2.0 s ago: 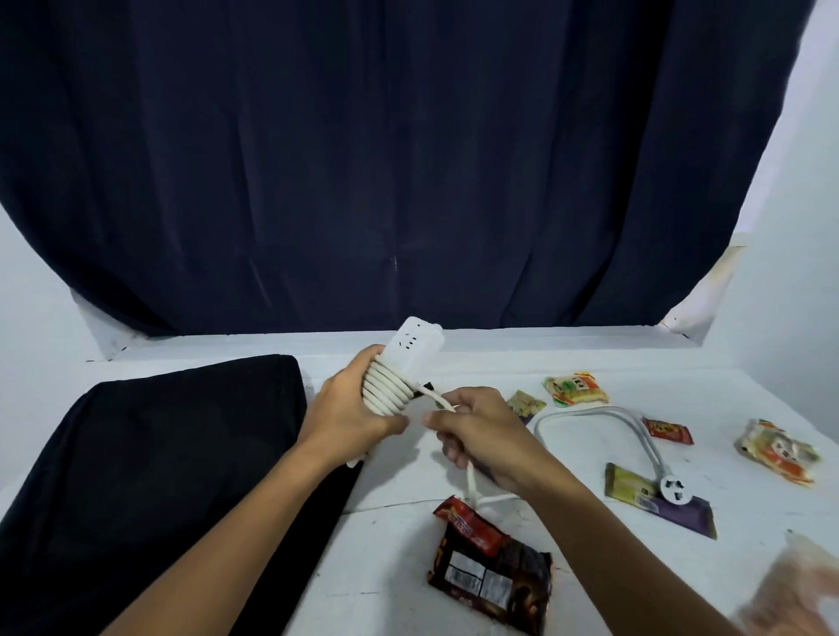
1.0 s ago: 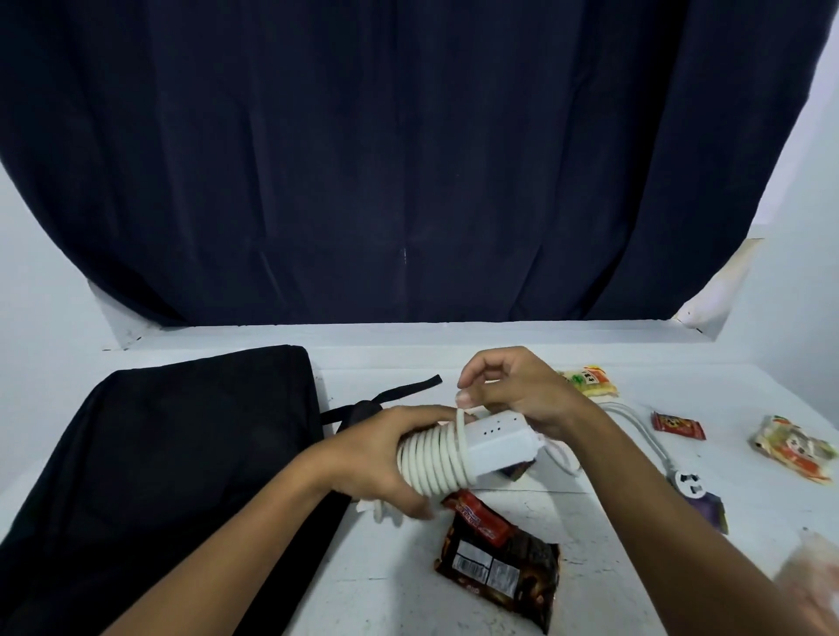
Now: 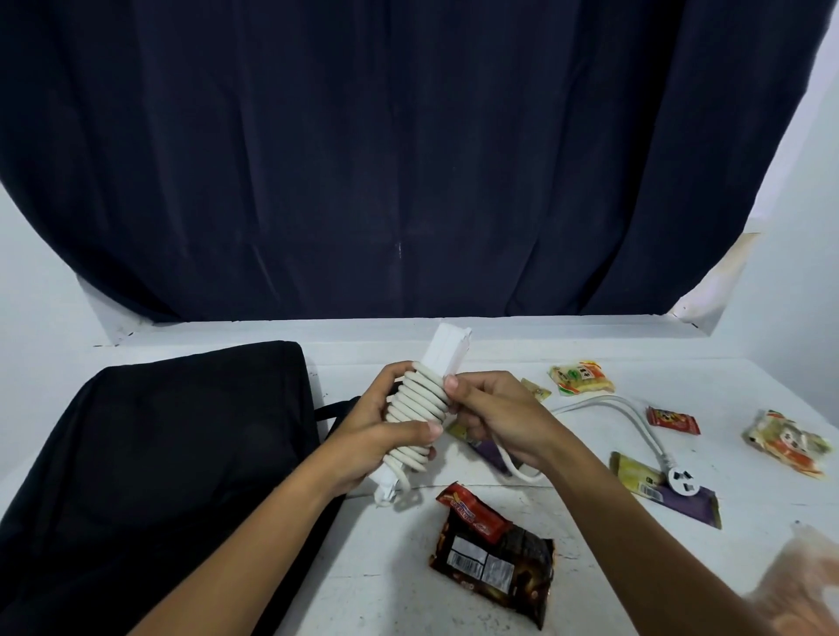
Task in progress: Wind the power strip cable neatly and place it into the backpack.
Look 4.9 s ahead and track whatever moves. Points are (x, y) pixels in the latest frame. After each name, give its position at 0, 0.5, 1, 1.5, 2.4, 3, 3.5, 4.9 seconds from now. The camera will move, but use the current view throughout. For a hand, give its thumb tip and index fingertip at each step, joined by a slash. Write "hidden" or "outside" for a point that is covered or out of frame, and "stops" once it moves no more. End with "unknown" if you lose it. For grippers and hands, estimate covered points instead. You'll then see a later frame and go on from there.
white power strip with cable: (417, 410) (391, 384) (385, 404) (394, 460) (429, 412) (411, 376) (409, 380) (409, 371)
left hand: (441, 437)/(431, 374) (412, 406)/(401, 355) (401, 438)/(412, 381) (373, 509)/(435, 439) (428, 459)/(445, 337) (419, 398)/(429, 321) (421, 406)/(430, 333) (426, 415)/(458, 335)
right hand: (441, 379)/(434, 407) (445, 407)/(446, 403) (440, 402)/(423, 396) (424, 422)/(415, 411) (445, 348)/(432, 355) (443, 354)/(435, 358) (438, 352)/(457, 368) (451, 311)/(454, 301)

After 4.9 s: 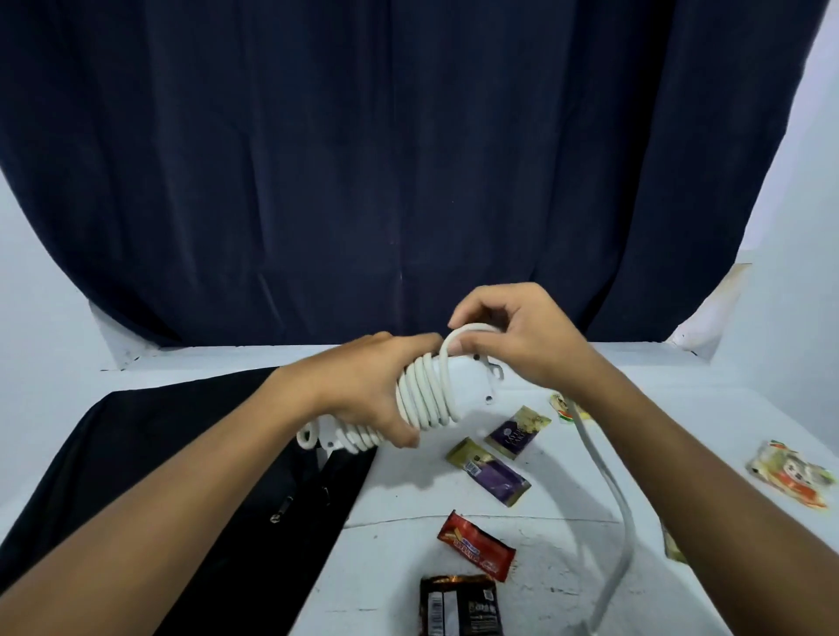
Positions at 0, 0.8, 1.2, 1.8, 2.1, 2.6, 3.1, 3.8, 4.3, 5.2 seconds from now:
white power strip with cable: (406, 400) (423, 383) (407, 393) (387, 393) (378, 376) (385, 392) (398, 480) (433, 478) (427, 459) (408, 443)
left hand: (423, 443)/(454, 364) (445, 392)/(431, 319) (435, 393)/(426, 336) (427, 403)/(399, 338) (422, 380)/(383, 321) (423, 415)/(398, 352) (408, 515)/(456, 412) (450, 472)/(486, 415) (451, 447)/(482, 428) (441, 421)/(449, 397)
right hand: (447, 341)/(450, 332) (474, 372)/(434, 348) (448, 352)/(448, 369) (430, 361)/(444, 401) (464, 401)/(455, 394) (467, 395)/(463, 408) (434, 415)/(431, 400) (460, 351)/(451, 387) (467, 393)/(430, 378) (447, 361)/(464, 417)

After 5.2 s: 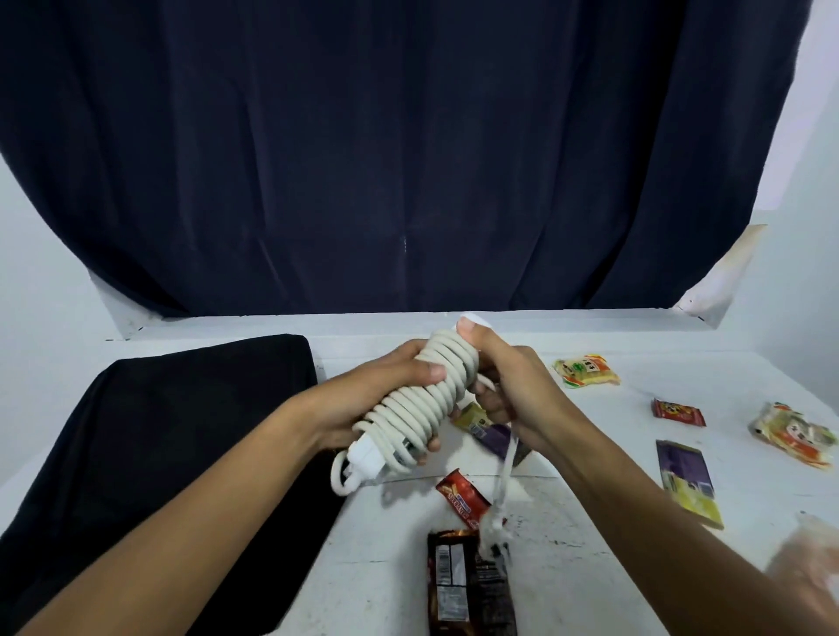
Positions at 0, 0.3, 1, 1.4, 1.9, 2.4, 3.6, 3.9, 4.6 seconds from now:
white power strip with cable: (417, 401) (410, 404) (378, 395) (396, 403) (411, 445) (424, 453) (429, 372) (424, 358) (425, 365)
left hand: (450, 377)/(457, 357) (459, 403)/(445, 361) (410, 390)/(403, 358) (429, 421)/(427, 377) (451, 469)/(456, 396) (443, 462)/(479, 427) (344, 318)/(394, 346) (375, 351)/(374, 329) (383, 357)/(382, 334)
right hand: (456, 320)/(472, 376) (434, 324)/(470, 375) (472, 380)/(467, 390) (444, 376)/(430, 379) (424, 340)/(462, 357) (431, 369)/(440, 377) (475, 358)/(460, 363) (478, 353)/(458, 356) (467, 356)/(455, 366)

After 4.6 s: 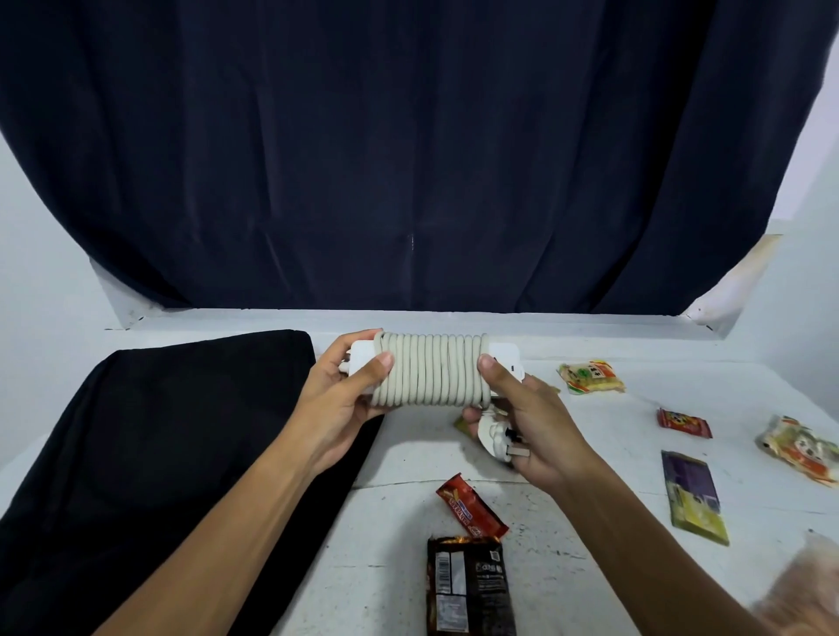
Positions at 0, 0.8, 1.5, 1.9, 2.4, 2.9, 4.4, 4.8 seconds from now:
white power strip with cable: (433, 370) (449, 382) (448, 385) (411, 445) (223, 599) (103, 588) (103, 435) (98, 406)
black backpack: (181, 468) (181, 468) (181, 468) (181, 468) (181, 468) (181, 487) (161, 442) (143, 423)
left hand: (390, 360)/(390, 336) (444, 420)/(425, 344) (439, 406)/(459, 397) (397, 451)/(448, 441) (69, 628)/(217, 553) (109, 618)/(123, 563) outside/(61, 195) (45, 177)/(93, 192)
right hand: (477, 362)/(463, 371) (487, 350)/(474, 372) (431, 381)/(495, 336) (354, 514)/(416, 383) outside/(274, 500) outside/(164, 508) (51, 448)/(96, 405) (41, 408)/(89, 393)

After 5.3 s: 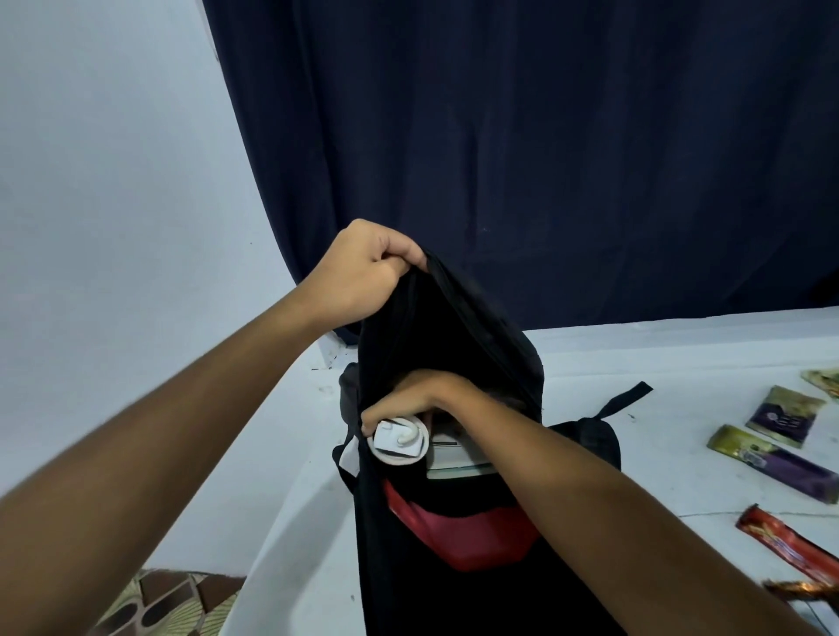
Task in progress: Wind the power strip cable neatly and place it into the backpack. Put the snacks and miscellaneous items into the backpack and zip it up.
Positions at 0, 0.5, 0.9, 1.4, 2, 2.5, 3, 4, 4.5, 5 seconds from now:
white power strip with cable: (399, 435) (409, 477) (399, 482) hidden hidden hidden hidden hidden hidden hidden
black backpack: (461, 466) (463, 481) (458, 531) (459, 555) (513, 537) (617, 609) (620, 615) (609, 621) (609, 621) (605, 616)
left hand: (397, 258)/(433, 270) (381, 285)/(414, 295) (371, 337)/(406, 347) (371, 495)/(371, 482) (453, 538)/(389, 504) outside/(462, 601) outside/(461, 602) (700, 626)/(661, 549) (671, 591)/(660, 551) (648, 633)/(636, 601)
right hand: (366, 429)/(382, 428) (386, 484)/(392, 439) (386, 511)/(407, 440) (603, 459)/(602, 468) (596, 527)/(606, 492) (705, 578)/(702, 535) (709, 577)/(708, 536) outside/(827, 542) outside outside

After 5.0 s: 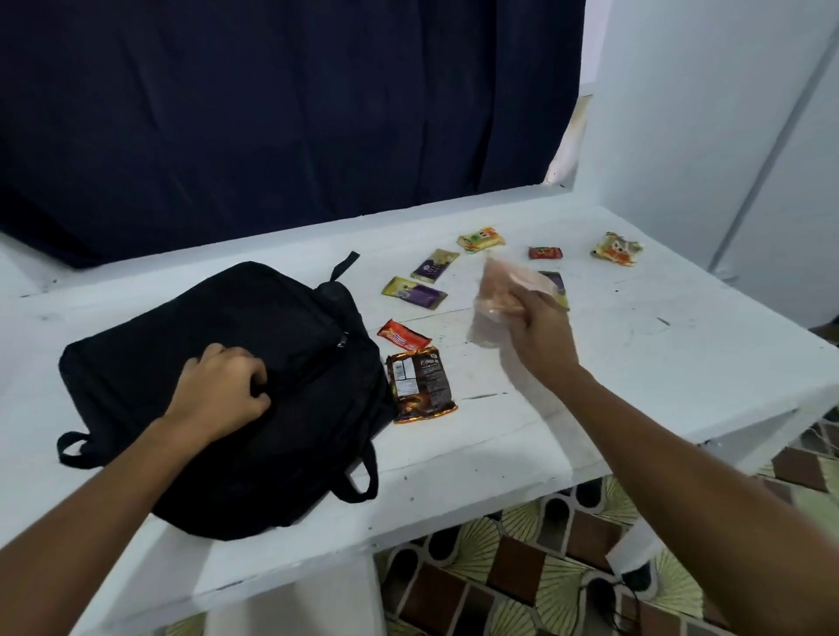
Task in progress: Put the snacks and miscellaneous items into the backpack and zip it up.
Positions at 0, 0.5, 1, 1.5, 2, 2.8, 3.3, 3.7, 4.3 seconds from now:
black backpack: (233, 393) (241, 401) (256, 394) (262, 376) (249, 370) (260, 374) (263, 377) (265, 379) (250, 362)
clear bag of orange snacks: (509, 299) (317, 341) (256, 336) (223, 330) (227, 328) (234, 324) stops
dark brown snack packet: (419, 384) (419, 384) (419, 384) (419, 384) (419, 384) (414, 380) (378, 290) (216, 296) (201, 291)
left hand: (264, 395)/(261, 381) (232, 373)/(241, 372) (160, 279)/(195, 277) (117, 237)/(164, 232) (113, 228)/(162, 225) (145, 252)/(173, 250) (171, 266)/(181, 258) (135, 258)/(173, 240) (116, 228)/(158, 238)
right hand: (515, 319)/(507, 291) (387, 335)/(368, 328) (304, 333)/(252, 323) (247, 332)/(210, 317) (201, 316)/(204, 310) (407, 380)/(393, 347) (378, 286)/(363, 287) (231, 295)/(218, 303) (206, 325)/(202, 324)

